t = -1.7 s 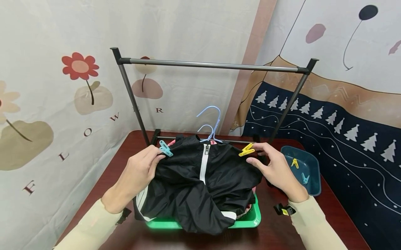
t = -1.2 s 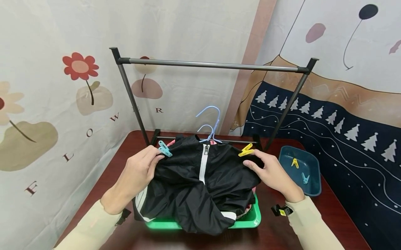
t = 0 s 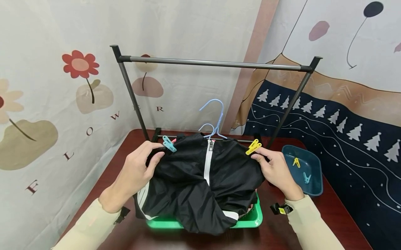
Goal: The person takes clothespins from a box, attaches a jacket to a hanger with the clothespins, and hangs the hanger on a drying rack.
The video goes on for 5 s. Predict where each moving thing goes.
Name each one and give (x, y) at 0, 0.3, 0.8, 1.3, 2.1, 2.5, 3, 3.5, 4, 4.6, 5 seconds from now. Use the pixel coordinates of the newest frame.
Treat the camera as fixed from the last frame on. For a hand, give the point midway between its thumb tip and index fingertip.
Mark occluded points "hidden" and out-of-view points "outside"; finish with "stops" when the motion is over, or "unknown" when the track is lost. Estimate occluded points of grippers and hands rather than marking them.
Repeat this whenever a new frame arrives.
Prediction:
black jacket with white zipper: (202, 181) (205, 178) (210, 171) (215, 166) (217, 162) (218, 162) (217, 162) (217, 159) (218, 158) (221, 157) (223, 156)
light blue hanger: (219, 124) (224, 118) (237, 110) (247, 104) (252, 100) (253, 99) (253, 99) (258, 98) (263, 96) (266, 96) (267, 96)
turquoise clothespin: (169, 144) (175, 136) (188, 123) (199, 114) (205, 109) (205, 108) (205, 108) (208, 105) (212, 102) (216, 102) (218, 101)
yellow clothespin: (254, 147) (258, 144) (270, 139) (277, 136) (281, 134) (282, 134) (282, 134) (286, 133) (291, 133) (294, 133) (295, 133)
green plastic basket: (204, 204) (204, 204) (204, 204) (204, 204) (204, 204) (204, 201) (203, 201) (195, 196) (183, 194) (172, 191) (172, 189)
pink patterned jacket: hidden hidden (185, 213) (185, 213) (185, 213) (185, 213) (185, 213) (167, 193) (154, 177) (150, 173) (156, 167)
left hand: (157, 152) (154, 146) (141, 146) (135, 155) (149, 177) (150, 178) (150, 178) (144, 172) (135, 170) (124, 169) (125, 162)
right hand: (246, 155) (251, 151) (261, 147) (268, 144) (273, 141) (273, 141) (274, 141) (277, 140) (282, 140) (284, 139) (287, 139)

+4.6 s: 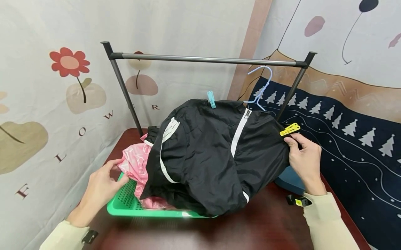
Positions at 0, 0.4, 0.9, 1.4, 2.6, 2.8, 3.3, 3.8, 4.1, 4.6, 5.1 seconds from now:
black jacket with white zipper: (217, 156) (219, 155) (220, 155) (229, 156) (230, 156) (232, 154) (234, 151) (232, 156) (235, 162) (242, 149) (253, 137)
light blue hanger: (261, 93) (263, 93) (262, 94) (260, 96) (253, 105) (256, 103) (261, 102) (257, 105) (255, 107) (272, 96) (282, 90)
turquoise clothespin: (211, 99) (213, 99) (213, 101) (212, 104) (211, 113) (214, 110) (220, 108) (216, 112) (214, 116) (226, 99) (235, 91)
yellow clothespin: (290, 130) (291, 130) (289, 131) (288, 132) (284, 138) (285, 137) (289, 137) (287, 138) (287, 139) (298, 136) (305, 134)
left hand: (118, 169) (119, 162) (175, 178) (205, 189) (190, 167) (196, 157) (189, 155) (187, 170) (186, 172) (200, 149) (219, 132)
right hand: (280, 136) (283, 137) (282, 137) (280, 139) (277, 145) (278, 144) (281, 144) (279, 144) (281, 146) (289, 143) (295, 141)

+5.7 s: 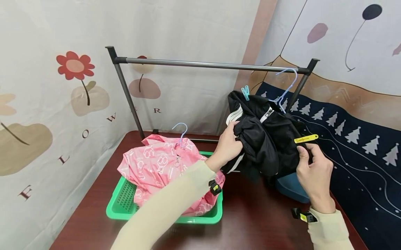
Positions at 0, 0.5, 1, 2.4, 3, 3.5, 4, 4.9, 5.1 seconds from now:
black jacket with white zipper: (264, 139) (263, 141) (260, 143) (257, 144) (257, 146) (255, 147) (255, 145) (251, 135) (250, 133)
light blue hanger: (284, 94) (284, 97) (283, 98) (281, 101) (281, 103) (279, 104) (278, 103) (273, 86) (272, 83)
turquoise clothespin: (246, 93) (251, 96) (251, 95) (244, 99) (244, 101) (242, 102) (241, 102) (236, 88) (234, 86)
yellow clothespin: (306, 139) (303, 139) (301, 140) (301, 145) (301, 147) (299, 148) (298, 147) (298, 129) (296, 125)
left hand: (238, 128) (231, 131) (234, 141) (161, 110) (122, 95) (123, 95) (125, 99) stops
right hand: (296, 147) (294, 147) (292, 147) (291, 153) (292, 155) (291, 155) (289, 154) (290, 137) (288, 133)

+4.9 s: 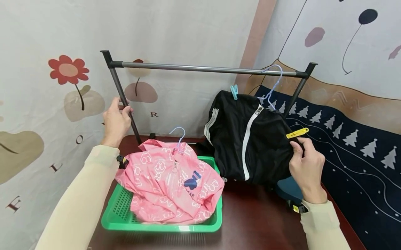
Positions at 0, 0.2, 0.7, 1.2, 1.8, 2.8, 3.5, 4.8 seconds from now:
light blue hanger: (273, 90) (271, 87) (270, 82) (270, 81) (270, 83) (271, 87) (259, 91) (259, 91)
turquoise clothespin: (234, 92) (233, 89) (233, 87) (233, 86) (234, 88) (236, 91) (225, 96) (225, 96)
yellow clothespin: (298, 133) (296, 129) (296, 123) (296, 121) (296, 121) (296, 124) (284, 128) (287, 126)
right hand: (290, 141) (288, 136) (288, 131) (289, 128) (289, 128) (289, 131) (278, 136) (288, 151)

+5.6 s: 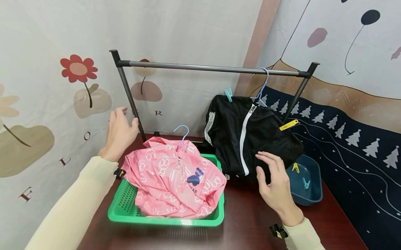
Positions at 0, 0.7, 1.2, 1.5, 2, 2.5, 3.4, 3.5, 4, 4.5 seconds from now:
pink patterned jacket: (175, 178) (175, 178) (175, 178) (175, 178) (175, 177) (176, 173) (184, 166) (185, 167) (185, 170) (184, 172)
light blue hanger: (185, 137) (185, 137) (183, 136) (182, 134) (183, 132) (186, 128) (191, 113) (193, 114) (194, 116) (194, 120)
left hand: (125, 113) (144, 153) (142, 154) (140, 154) (136, 149) (132, 140) (138, 128) (139, 130) (137, 143) (138, 144)
right hand: (253, 162) (228, 170) (217, 170) (215, 169) (210, 168) (210, 164) (227, 153) (228, 154) (230, 154) (228, 158)

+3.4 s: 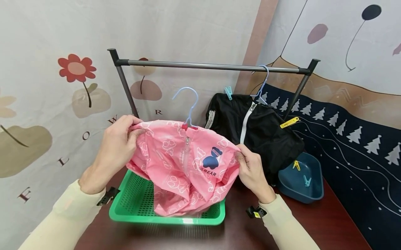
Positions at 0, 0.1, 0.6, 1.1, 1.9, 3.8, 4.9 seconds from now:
light blue hanger: (191, 112) (192, 112) (195, 115) (194, 119) (187, 120) stops
left hand: (137, 127) (139, 130) (136, 143) (137, 143) (134, 147) (132, 149) (132, 151)
right hand: (227, 152) (229, 152) (230, 153) (228, 157) (279, 156) (293, 169) (292, 170)

